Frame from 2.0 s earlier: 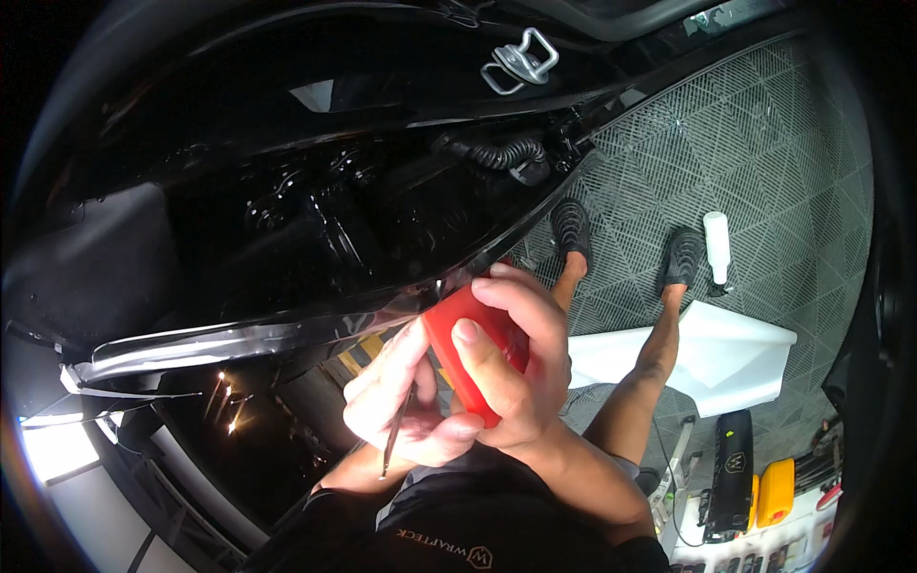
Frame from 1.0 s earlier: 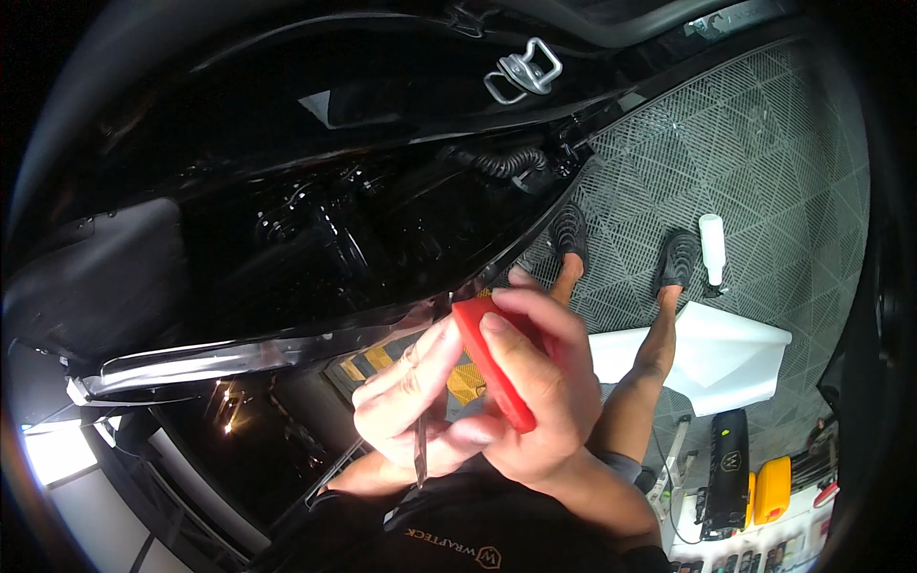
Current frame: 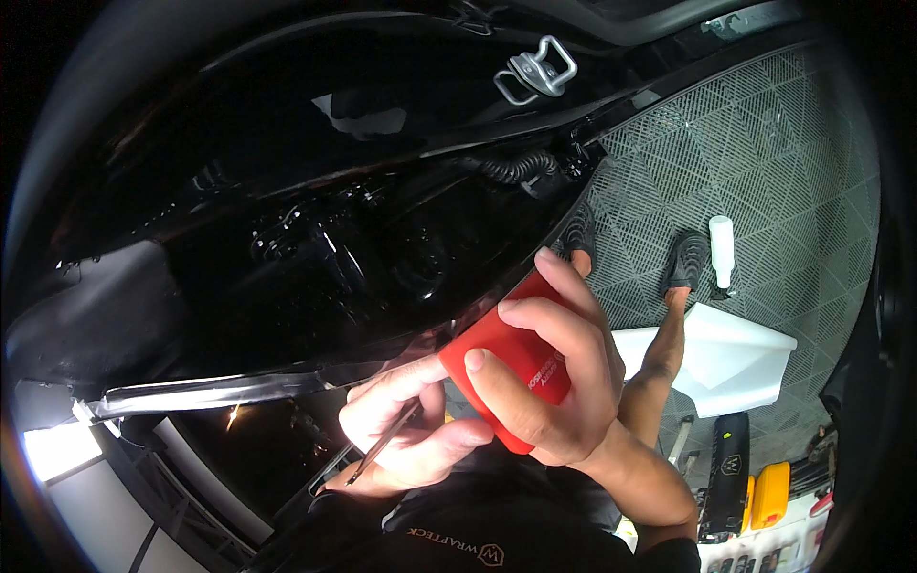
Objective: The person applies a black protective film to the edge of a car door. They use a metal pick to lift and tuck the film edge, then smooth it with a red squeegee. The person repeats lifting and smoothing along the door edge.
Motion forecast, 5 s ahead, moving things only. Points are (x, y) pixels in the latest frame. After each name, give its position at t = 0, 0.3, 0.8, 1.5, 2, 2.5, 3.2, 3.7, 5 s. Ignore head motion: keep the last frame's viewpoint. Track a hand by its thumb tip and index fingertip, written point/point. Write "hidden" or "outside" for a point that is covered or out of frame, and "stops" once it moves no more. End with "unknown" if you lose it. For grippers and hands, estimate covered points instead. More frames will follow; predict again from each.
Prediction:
red squeegee: (519, 358) (512, 361) (519, 367) (517, 366) (510, 357) (536, 363) (525, 335) (517, 340) (537, 352)
thin metal pick: (383, 443) (385, 437) (385, 435) (386, 428) (380, 427) (382, 426) (384, 430) (390, 421) (402, 407)
left hand: (488, 437)/(447, 337) (489, 424)/(451, 333) (487, 430)/(451, 341) (474, 409)/(450, 337) (453, 409)/(439, 338) (472, 398)/(437, 325) (479, 396)/(441, 333) (470, 379)/(433, 323) (483, 367)/(452, 318)
right hand: (455, 395)/(459, 357) (443, 415)/(455, 359) (456, 388)/(463, 353) (484, 393)/(469, 341) (482, 385)/(470, 334) (495, 394)/(502, 345) (494, 372)/(490, 331) (486, 367)/(495, 328) (514, 357)/(524, 311)

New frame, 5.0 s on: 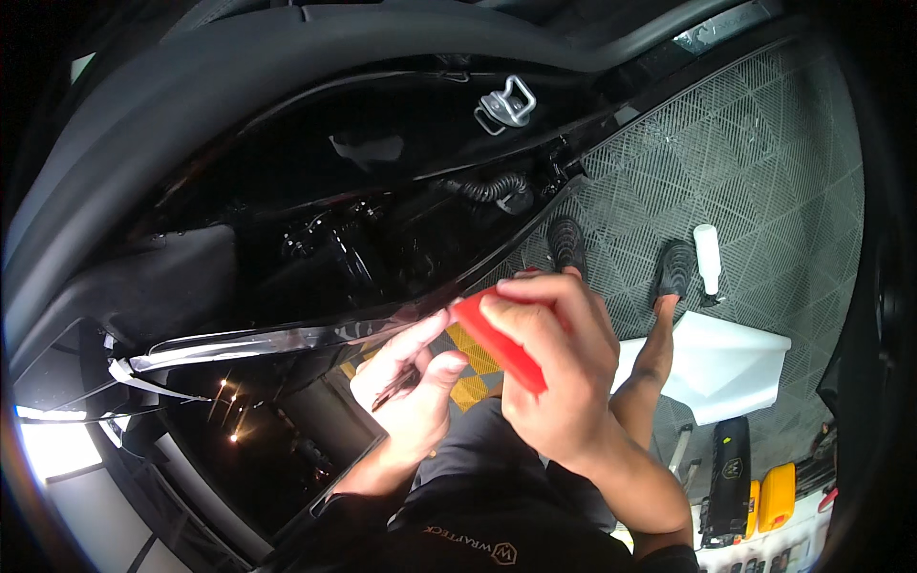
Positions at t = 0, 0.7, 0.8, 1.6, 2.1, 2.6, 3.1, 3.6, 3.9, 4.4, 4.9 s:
red squeegee: (504, 337) (429, 374) (429, 373) (434, 375) (439, 369) (487, 341) (470, 348) (483, 354) (461, 359) (464, 369) (458, 358)
thin metal pick: (394, 388) (324, 423) (325, 418) (323, 419) (325, 423) (360, 422) (354, 423) (349, 419) (340, 429) (334, 423) (341, 419)
left hand: (463, 354)/(435, 313) (388, 406)/(374, 344) (388, 398)/(375, 342) (391, 408)/(374, 348) (405, 416)/(382, 355) (449, 406)/(414, 353) (445, 403)/(413, 353) (441, 400)/(409, 348) (435, 416)/(399, 359) (417, 402)/(390, 348) (430, 407)/(407, 349)
right hand: (488, 344)/(489, 300) (400, 389)/(392, 344) (397, 384)/(384, 346) (399, 389)/(380, 358) (399, 394)/(383, 362) (462, 374)/(430, 337) (436, 382)/(409, 338) (450, 389)/(427, 341) (427, 392)/(405, 341) (450, 396)/(432, 337) (434, 387)/(419, 334)

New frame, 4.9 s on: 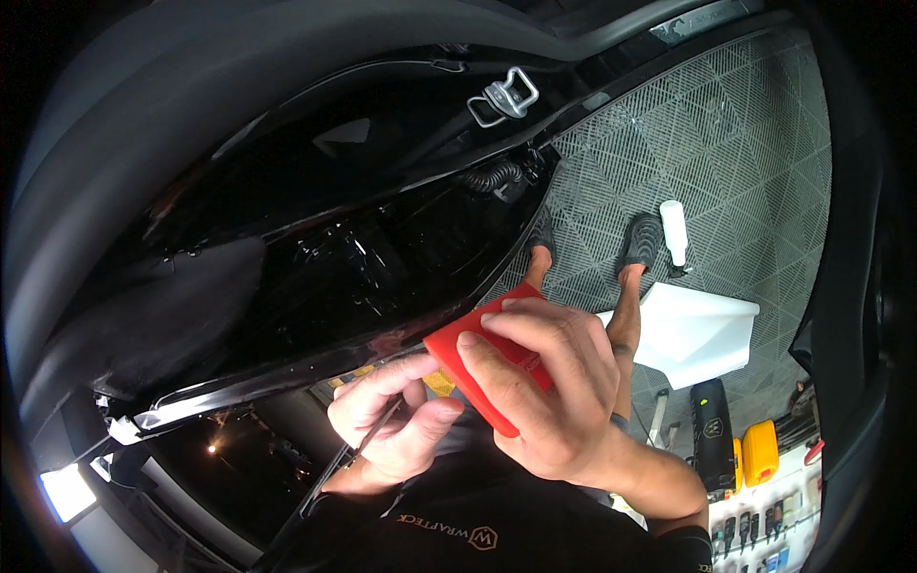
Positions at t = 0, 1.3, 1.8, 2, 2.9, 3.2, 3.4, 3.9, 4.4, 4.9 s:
red squeegee: (490, 351) (495, 311) (520, 310) (495, 323) (480, 314) (495, 326) (491, 321) (433, 404) (409, 382) (407, 406)
thin metal pick: (374, 430) (370, 441) (358, 448) (360, 441) (381, 417) (376, 426) (365, 428) (329, 458) (337, 464) (335, 481)
left hand: (463, 402)/(433, 348) (437, 400)/(414, 356) (424, 404)/(398, 362) (422, 397)/(400, 359) (444, 375)/(421, 336) (441, 382)/(417, 341) (427, 382)/(402, 343) (403, 436)/(374, 371) (406, 428)/(369, 362) (421, 493)/(389, 375)
right hand: (462, 382)/(456, 332) (503, 318)/(491, 292) (524, 316)/(515, 287) (502, 332)/(489, 299) (461, 330)/(467, 290) (494, 333)/(491, 299) (496, 328)/(488, 294) (413, 416)/(398, 383) (373, 419)/(381, 363) (384, 430)/(399, 380)

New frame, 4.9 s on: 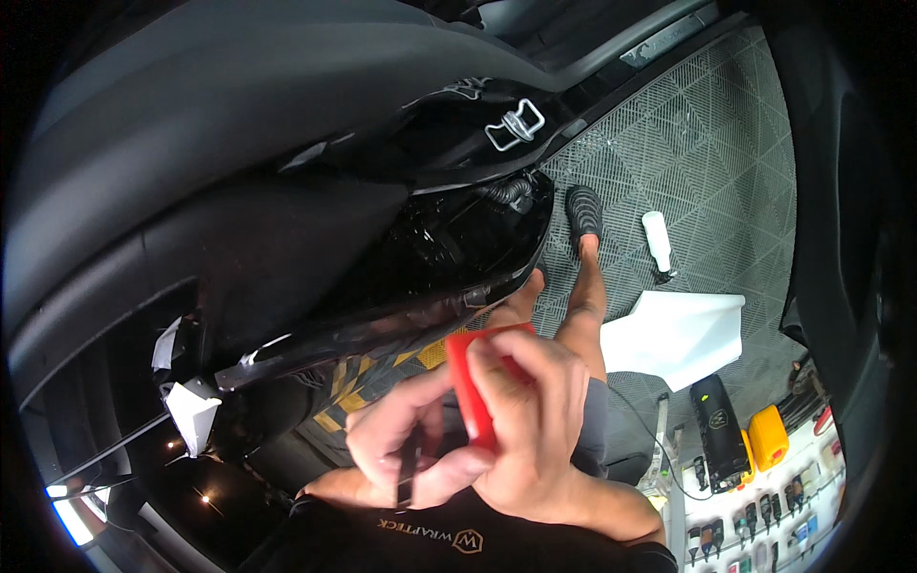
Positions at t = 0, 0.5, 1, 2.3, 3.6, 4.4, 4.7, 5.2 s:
red squeegee: (479, 372) (487, 363) (487, 359) (497, 355) (496, 343) (465, 367) (446, 366) (412, 396)
thin metal pick: (408, 466) (392, 438) (394, 430) (398, 427) (402, 431) (333, 443) (328, 438) (298, 472)
left hand: (498, 460)/(455, 351) (433, 392)/(443, 377) (437, 390)/(449, 362) (482, 386)/(463, 344) (475, 390)/(467, 363) (406, 408)/(405, 357) (405, 400)/(402, 348) (365, 445)/(369, 393)
right hand: (453, 406)/(475, 343) (445, 399)/(443, 354) (450, 391)/(448, 343) (480, 394)/(474, 330) (477, 357)/(486, 312) (438, 399)/(434, 353) (435, 390)/(428, 340) (389, 433)/(371, 388)

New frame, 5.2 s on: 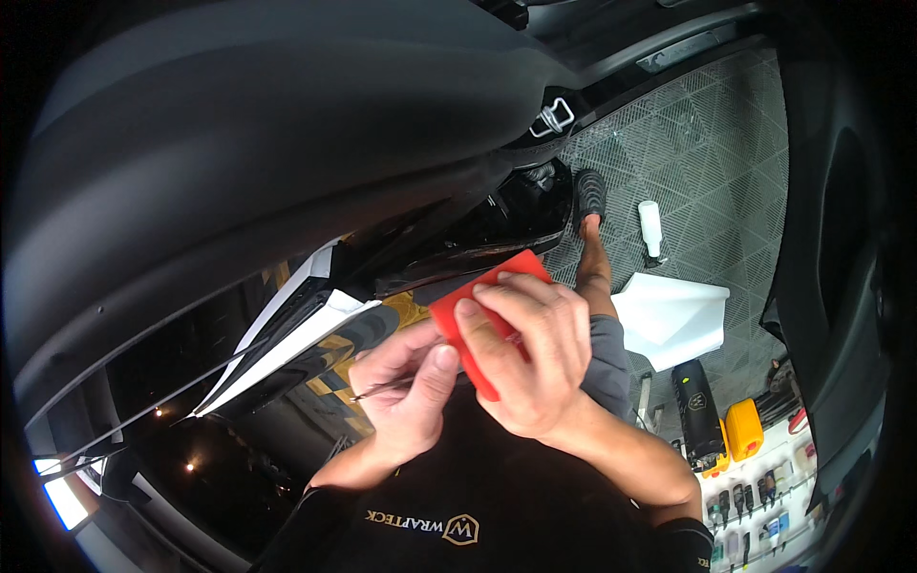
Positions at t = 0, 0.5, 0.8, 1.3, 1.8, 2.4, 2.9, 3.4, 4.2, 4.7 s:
red squeegee: (487, 315) (470, 313) (466, 305) (461, 294) (458, 311) (456, 317) (444, 315) (482, 305) (449, 292) (461, 294)
thin metal pick: (383, 387) (360, 369) (367, 360) (377, 347) (357, 376) (358, 372) (365, 364) (369, 370) (360, 377) (358, 375)
left hand: (447, 356)/(450, 315) (421, 341)/(436, 302) (431, 331)/(434, 288) (438, 312)/(438, 276) (412, 345)/(416, 297) (414, 338)/(425, 291) (433, 322)/(439, 287) (429, 326)/(421, 291) (416, 337)/(408, 301) (411, 336)/(406, 303)
right hand: (461, 349)/(460, 307) (440, 335)/(445, 294) (447, 326)/(450, 289) (471, 301)/(458, 262) (452, 332)/(439, 295) (446, 335)/(440, 298) (447, 313)/(440, 290) (486, 315)/(466, 280) (478, 306)/(447, 282) (494, 307)/(452, 279)

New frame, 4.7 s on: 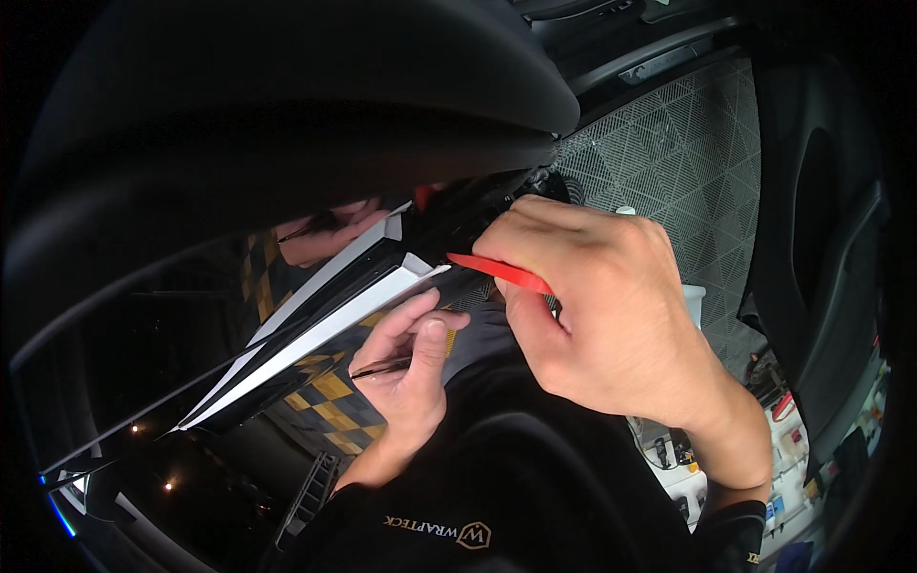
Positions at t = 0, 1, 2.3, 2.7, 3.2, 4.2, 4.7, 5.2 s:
red squeegee: (504, 272) (510, 252) (508, 244) (511, 248) (498, 246) (486, 255) (493, 245) (521, 312)
thin metal pick: (381, 368) (380, 365) (378, 363) (382, 358) (377, 358) (383, 362) (384, 365) (446, 381)
left hand: (436, 325)/(427, 294) (435, 321)/(431, 292) (431, 321)/(426, 292) (433, 316)/(429, 289) (428, 315)/(423, 290) (426, 312)/(420, 295) (423, 312)/(415, 294) (476, 337)/(446, 292)
right hand: (535, 284)/(497, 258) (545, 270)/(517, 248) (531, 256)/(513, 241) (535, 262)/(516, 247) (526, 259)/(505, 244) (511, 253)/(497, 246) (517, 246)/(510, 237) (530, 315)/(520, 280)

